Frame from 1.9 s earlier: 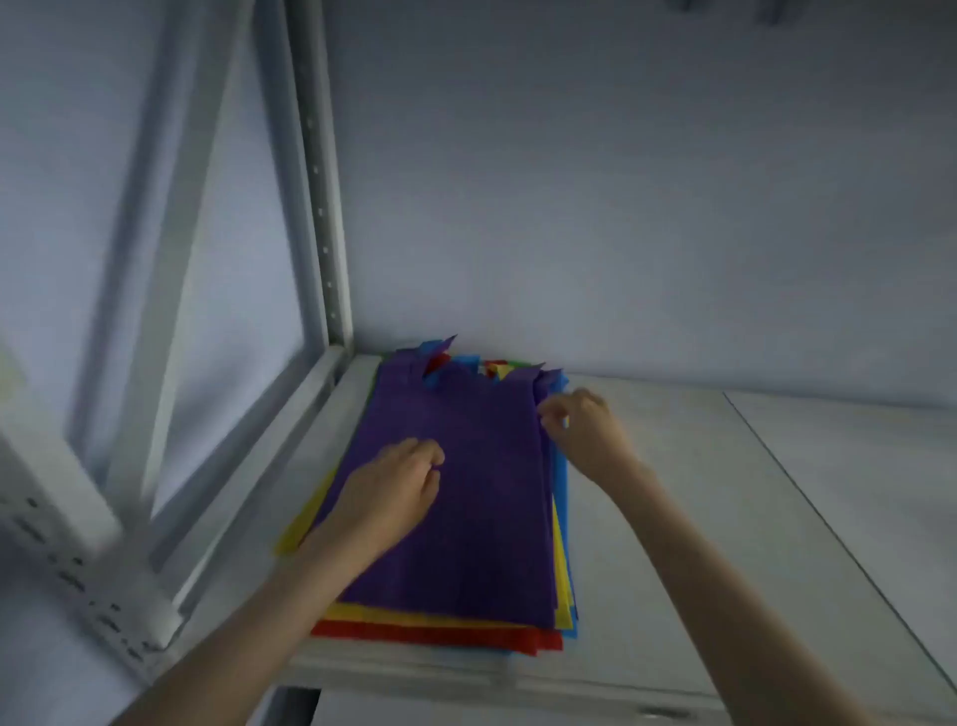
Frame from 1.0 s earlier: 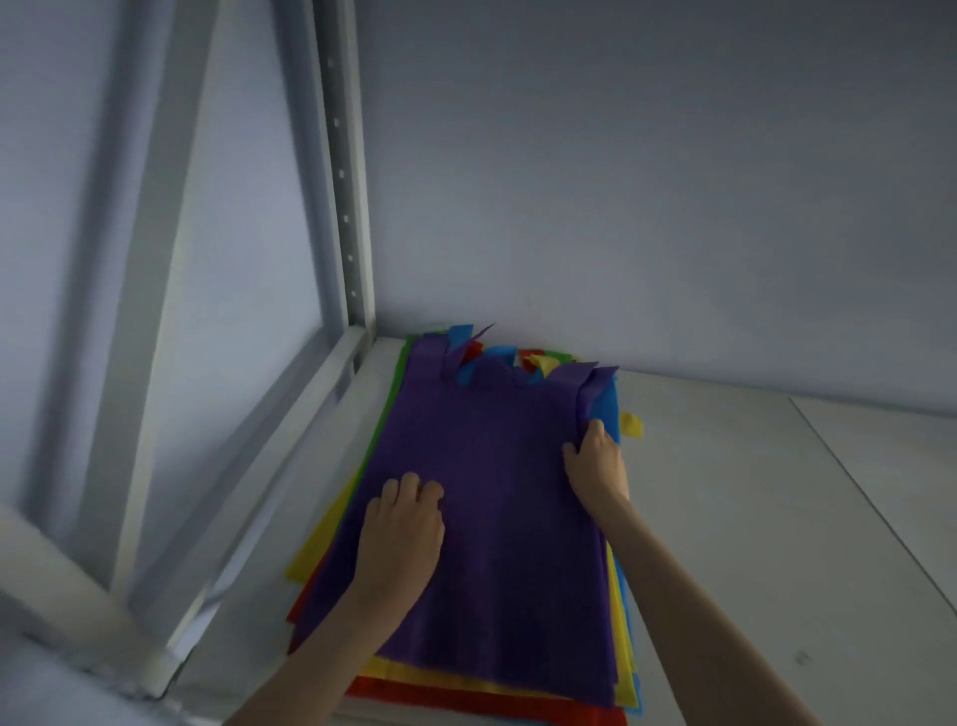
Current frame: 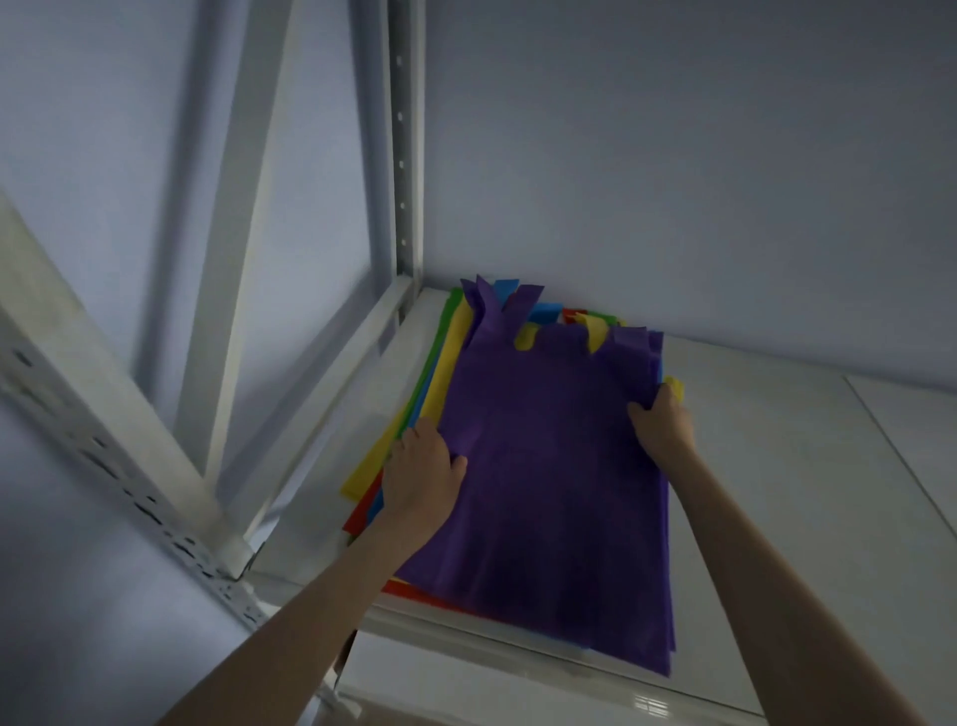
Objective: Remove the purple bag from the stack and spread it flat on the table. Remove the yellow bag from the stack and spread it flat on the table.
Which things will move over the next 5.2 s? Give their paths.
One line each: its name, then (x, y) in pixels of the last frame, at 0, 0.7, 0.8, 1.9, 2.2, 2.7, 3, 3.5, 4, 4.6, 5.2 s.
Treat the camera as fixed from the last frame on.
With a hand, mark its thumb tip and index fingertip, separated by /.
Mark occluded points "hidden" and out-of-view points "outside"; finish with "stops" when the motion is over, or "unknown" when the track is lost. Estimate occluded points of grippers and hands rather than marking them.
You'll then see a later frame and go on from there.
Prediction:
purple bag: (547, 472) (580, 491) (585, 494) (922, 525) (877, 550) (858, 526) stops
yellow bag: (447, 367) (447, 367) (447, 367) (447, 367) (447, 367) (447, 367) (534, 468) (509, 477) (567, 490) (673, 500) outside
left hand: (461, 444)/(431, 421) (491, 441)/(474, 399) (491, 443)/(476, 401) (793, 449)/(767, 400) (764, 510)/(724, 469) (603, 449)/(581, 436) (461, 438)/(429, 431) (438, 421)/(396, 426) (488, 435)/(457, 424) (611, 414)/(585, 404) outside
right hand: (638, 407)/(650, 402) (657, 412)/(668, 401) (671, 419)/(675, 400) outside (935, 494)/(925, 465) (732, 404)/(705, 394) (614, 397)/(625, 390) (581, 392)/(591, 385) (652, 397)/(655, 381) (742, 386)/(731, 386) outside

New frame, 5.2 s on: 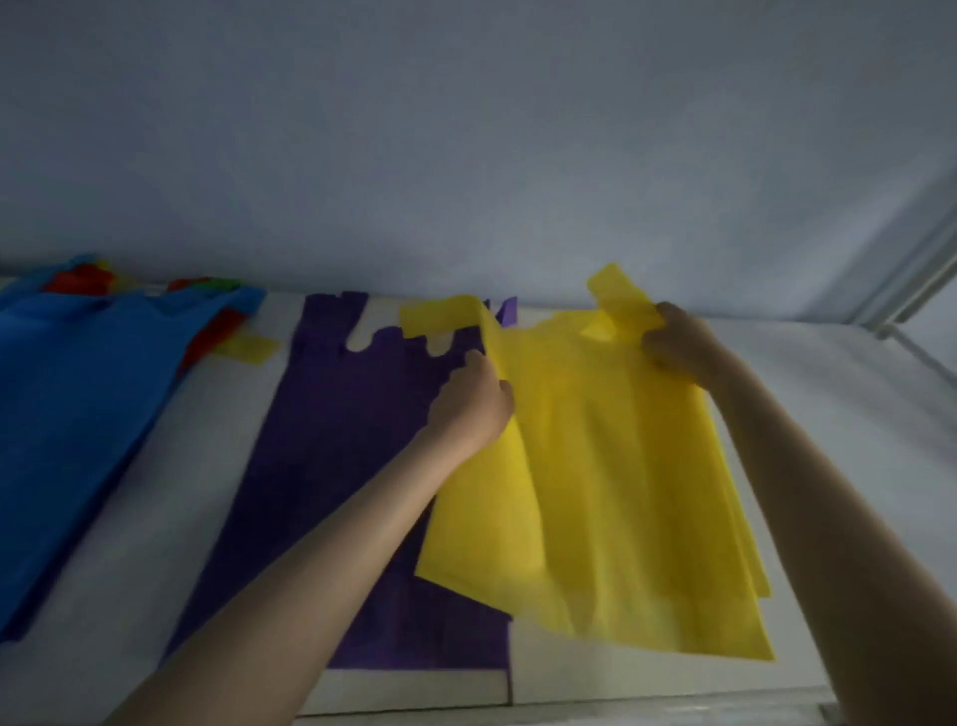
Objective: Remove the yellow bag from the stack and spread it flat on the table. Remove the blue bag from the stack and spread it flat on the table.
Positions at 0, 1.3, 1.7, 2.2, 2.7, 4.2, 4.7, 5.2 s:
yellow bag: (598, 472) (682, 456) stops
blue bag: (67, 412) (67, 412) (67, 412) (140, 464) (154, 462) (167, 461) (179, 454) (180, 471)
left hand: (492, 377)/(477, 363) (454, 409)/(435, 391) (56, 427)/(42, 413) outside outside outside outside outside
right hand: (637, 333)/(634, 325) (548, 361)/(533, 352) (259, 357)/(262, 340) (104, 359)/(126, 328) (53, 374)/(65, 341) (60, 350)/(136, 340) (66, 342)/(144, 352) (116, 387)/(136, 382)

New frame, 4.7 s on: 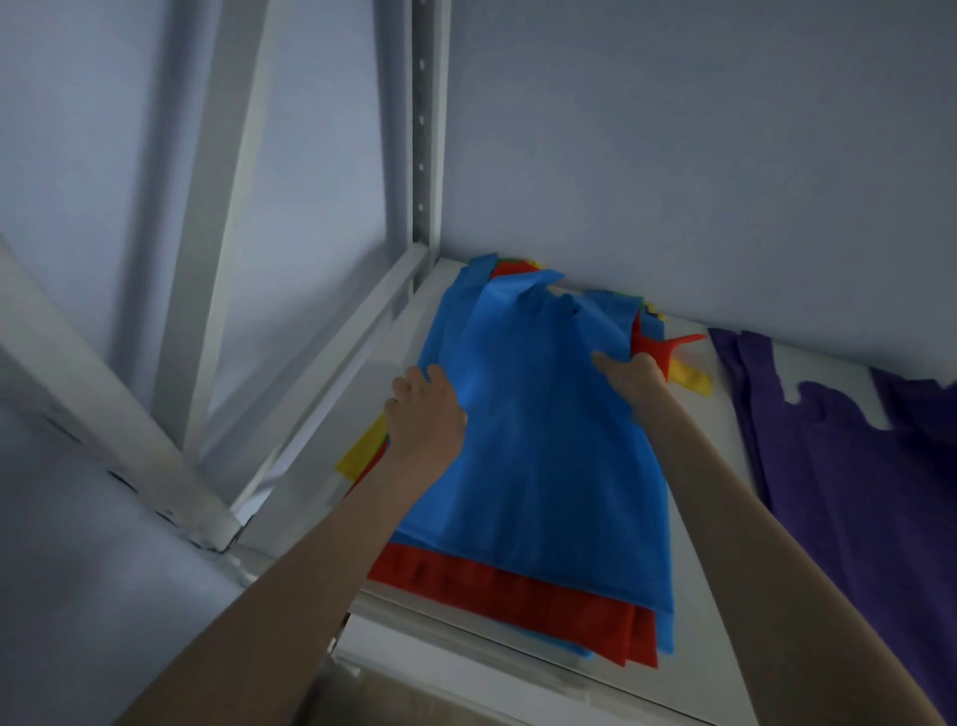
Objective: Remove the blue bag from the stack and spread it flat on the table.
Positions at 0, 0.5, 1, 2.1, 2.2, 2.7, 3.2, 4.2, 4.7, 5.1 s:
blue bag: (538, 442) (540, 461) (564, 465) (534, 456) (538, 456) (544, 473) (578, 503) (646, 646) outside outside
left hand: (452, 394)/(435, 380) (445, 399)/(426, 393) (474, 413)/(437, 394) (436, 410)/(407, 395) (439, 410)/(409, 398) (446, 422)/(415, 407) (469, 466)/(452, 420) (580, 569)/(538, 535) (923, 578)/(883, 550) outside
right hand: (594, 348)/(621, 364) (617, 396)/(624, 393) (650, 406)/(645, 394) (605, 369)/(614, 369) (606, 371)/(618, 374) (618, 390)/(631, 372) (655, 421)/(659, 391) (804, 537)/(806, 492) outside outside

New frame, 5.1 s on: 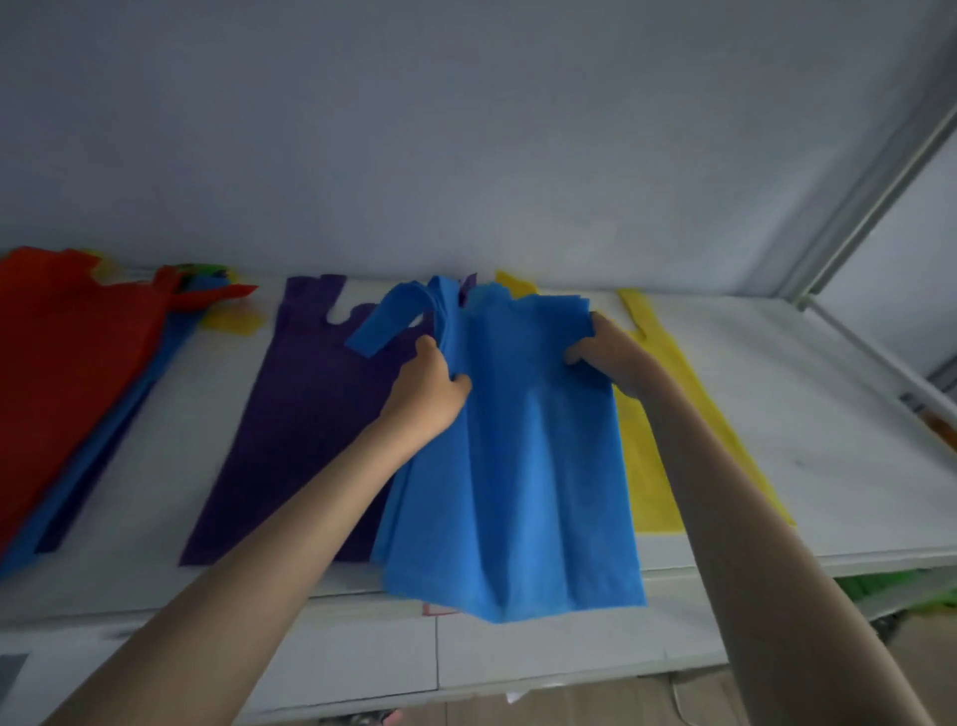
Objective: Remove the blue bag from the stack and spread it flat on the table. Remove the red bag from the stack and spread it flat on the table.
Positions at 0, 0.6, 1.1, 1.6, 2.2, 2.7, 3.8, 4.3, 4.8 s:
blue bag: (516, 442) (855, 387) (832, 427) (826, 431) (822, 422) (822, 422) hidden hidden hidden
red bag: (60, 367) (60, 367) (60, 367) (60, 367) (60, 367) (60, 367) (60, 367) (73, 446) (82, 454)
left hand: (461, 369)/(445, 361) (781, 320)/(768, 316) (751, 402)/(721, 392) (750, 404)/(723, 390) (730, 392)/(711, 378) (493, 364)/(480, 349) outside outside outside
right hand: (563, 357)/(568, 330) (864, 308)/(843, 274) (851, 376)/(845, 373) (855, 383)/(853, 366) (835, 363)/(818, 346) (590, 334)/(574, 320) (72, 351)/(106, 321) (83, 341)/(158, 333) (93, 339)/(153, 322)

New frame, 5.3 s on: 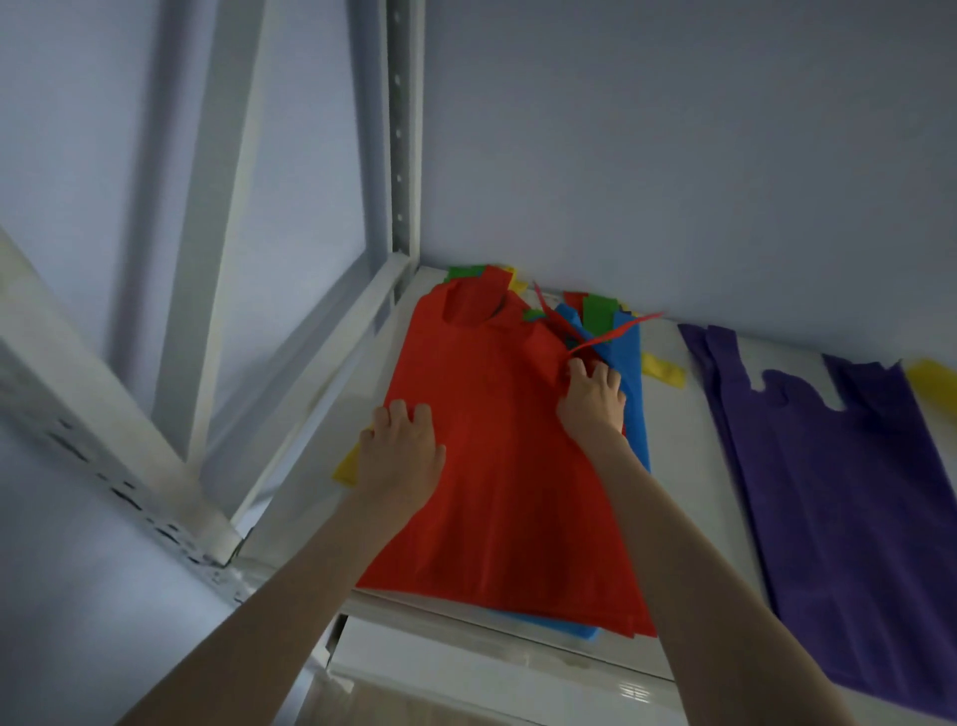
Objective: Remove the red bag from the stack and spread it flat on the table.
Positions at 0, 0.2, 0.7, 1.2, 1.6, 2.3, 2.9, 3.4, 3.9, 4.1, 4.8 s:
red bag: (501, 464) (499, 462) (506, 459) (509, 471) (506, 472) (536, 512) (537, 523) (544, 546) (616, 671) outside outside
left hand: (444, 434)/(425, 405) (443, 432)/(424, 406) (442, 430)/(423, 403) (432, 427)/(412, 399) (427, 426)/(408, 398) (435, 433)/(417, 422) (466, 449)/(425, 427) (460, 449)/(436, 442) (502, 508)/(472, 504) (529, 593)/(497, 588) outside
right hand: (575, 393)/(575, 361) (572, 388)/(582, 358) (577, 372)/(598, 345) (578, 363)/(606, 381) (574, 359)/(583, 365) (653, 413)/(646, 408) (660, 437)/(644, 420) (647, 432)/(652, 419) (716, 477)/(718, 476) (755, 560)/(738, 539) outside

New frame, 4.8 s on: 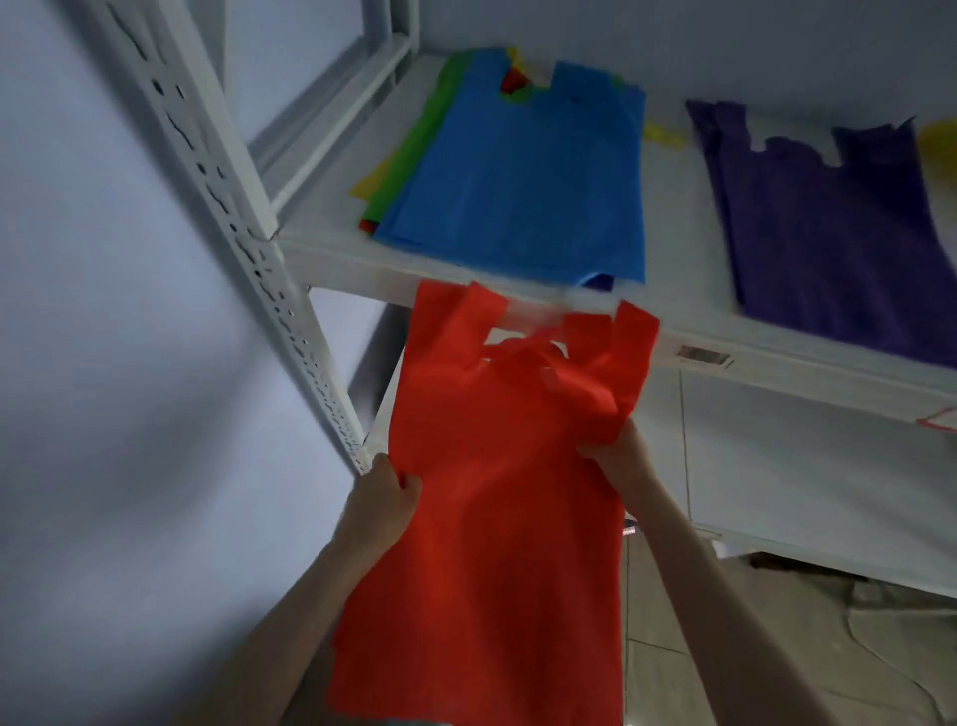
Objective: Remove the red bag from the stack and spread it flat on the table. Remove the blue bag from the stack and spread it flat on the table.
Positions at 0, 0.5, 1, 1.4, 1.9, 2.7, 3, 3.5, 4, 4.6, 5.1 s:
red bag: (501, 524) (473, 404) (464, 398) (470, 399) (455, 381) stops
blue bag: (526, 180) (526, 180) (526, 180) (526, 180) (526, 180) (526, 180) (526, 180) (530, 199) (497, 201) (490, 206) (502, 215)
left hand: (408, 470)/(401, 477) (443, 347)/(436, 352) (431, 359)/(418, 356) (430, 370)/(415, 363) (445, 396)/(438, 400) (447, 221)/(420, 238) (448, 159)/(425, 171) (454, 151)/(425, 153) (406, 144)/(385, 133) (410, 144)/(389, 137) (414, 148)/(395, 139)
right hand: (571, 451)/(592, 419) (536, 356)/(544, 339) (522, 356)/(525, 346) (522, 361)/(535, 351) (509, 384)/(504, 373) (540, 249)/(530, 259) (625, 149)/(622, 162) (622, 157)/(644, 159) (601, 139)/(618, 138) (561, 120)/(599, 142) (580, 136)/(601, 141)

